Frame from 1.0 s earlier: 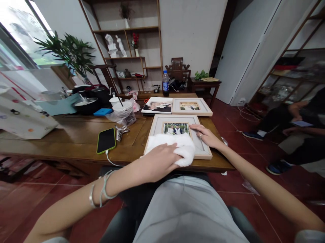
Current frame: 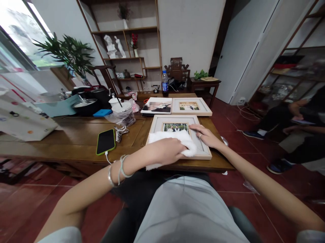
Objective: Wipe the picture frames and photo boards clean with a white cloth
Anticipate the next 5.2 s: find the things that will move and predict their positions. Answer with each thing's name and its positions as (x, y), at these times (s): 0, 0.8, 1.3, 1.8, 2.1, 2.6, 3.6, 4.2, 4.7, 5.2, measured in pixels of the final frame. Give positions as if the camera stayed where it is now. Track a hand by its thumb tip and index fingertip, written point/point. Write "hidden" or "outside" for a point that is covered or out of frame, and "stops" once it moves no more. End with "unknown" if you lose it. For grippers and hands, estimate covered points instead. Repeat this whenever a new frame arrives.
white fluffy cloth: (171, 147) (173, 118) (177, 118) (156, 123) (183, 140) (167, 141) (158, 123) (159, 129) (159, 125) (163, 139)
left hand: (184, 153)/(180, 155) (173, 126)/(182, 124) (176, 126)/(181, 127) (160, 130)/(164, 131) (184, 152)/(193, 150) (174, 149)/(178, 152) (164, 131)/(166, 131) (163, 136)/(169, 134) (166, 132)/(168, 131) (171, 147)/(174, 145)

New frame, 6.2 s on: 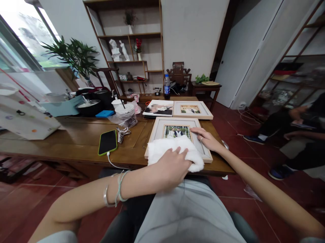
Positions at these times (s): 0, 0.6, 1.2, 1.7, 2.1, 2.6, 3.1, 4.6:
white fluffy cloth: (175, 153) (168, 119) (181, 157) (173, 122) (180, 121) (159, 131) (187, 142) (160, 132)
left hand: (187, 167)/(187, 165) (175, 128)/(178, 125) (191, 173)/(191, 170) (180, 130)/(185, 127) (180, 129)/(186, 130) (163, 138)/(168, 139) (195, 159)/(200, 152) (168, 141)/(168, 142)

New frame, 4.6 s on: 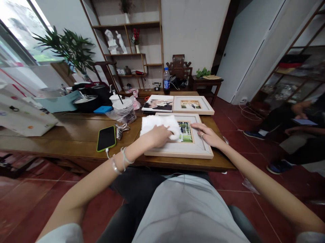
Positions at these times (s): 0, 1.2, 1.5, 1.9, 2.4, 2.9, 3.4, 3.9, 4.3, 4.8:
white fluffy cloth: (160, 128) (167, 142) (170, 138) (169, 114) (178, 144) (176, 130) (184, 115) (153, 118) (185, 137) (168, 140)
left hand: (168, 137)/(168, 138) (174, 153)/(174, 156) (178, 149)/(181, 149) (177, 123)/(180, 120) (187, 157)/(188, 159) (185, 144)/(188, 140) (185, 124)/(192, 122) (158, 124)/(161, 125) (194, 150)/(198, 147) (174, 151)/(179, 151)

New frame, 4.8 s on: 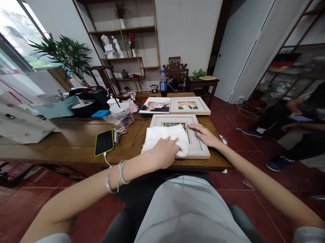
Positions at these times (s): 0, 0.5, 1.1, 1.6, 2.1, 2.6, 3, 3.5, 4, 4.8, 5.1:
white fluffy cloth: (166, 141) (155, 135) (156, 124) (159, 136) (158, 119) (165, 145) (157, 115) (166, 137) (164, 123) (173, 145) (167, 115)
left hand: (172, 152)/(176, 152) (160, 145)/(166, 142) (164, 132)/(166, 131) (167, 146)/(169, 146) (164, 129)/(168, 127) (172, 158)/(176, 158) (167, 123)/(168, 121) (176, 148)/(176, 148) (172, 130)/(177, 127) (174, 157)/(179, 159) (166, 123)/(171, 122)

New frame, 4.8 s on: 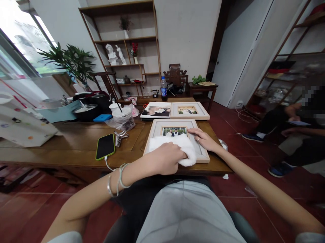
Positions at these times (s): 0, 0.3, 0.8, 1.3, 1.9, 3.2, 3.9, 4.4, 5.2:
white fluffy cloth: (173, 149) (167, 120) (171, 125) (185, 152) (177, 114) (183, 147) (148, 132) (155, 120) (156, 137)
left hand: (174, 161)/(179, 163) (166, 128)/(170, 127) (174, 134)/(180, 134) (190, 165)/(193, 164) (178, 120)/(181, 120) (192, 161)/(192, 159) (151, 139)/(156, 137) (163, 129)/(164, 128) (166, 147)/(167, 147)

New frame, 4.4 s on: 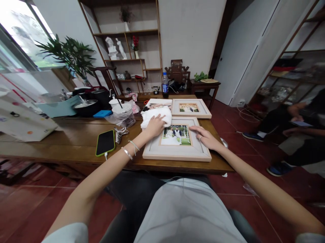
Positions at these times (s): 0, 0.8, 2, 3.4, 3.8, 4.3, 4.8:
white fluffy cloth: (156, 117) (157, 134) (156, 139) (163, 134) (164, 116) (170, 148) (170, 116)
left hand: (164, 126)/(165, 125) (167, 145)/(168, 144) (169, 148)/(167, 149) (168, 146)/(175, 143) (170, 125)/(174, 123) (178, 162)/(180, 162) (178, 127)/(181, 124)

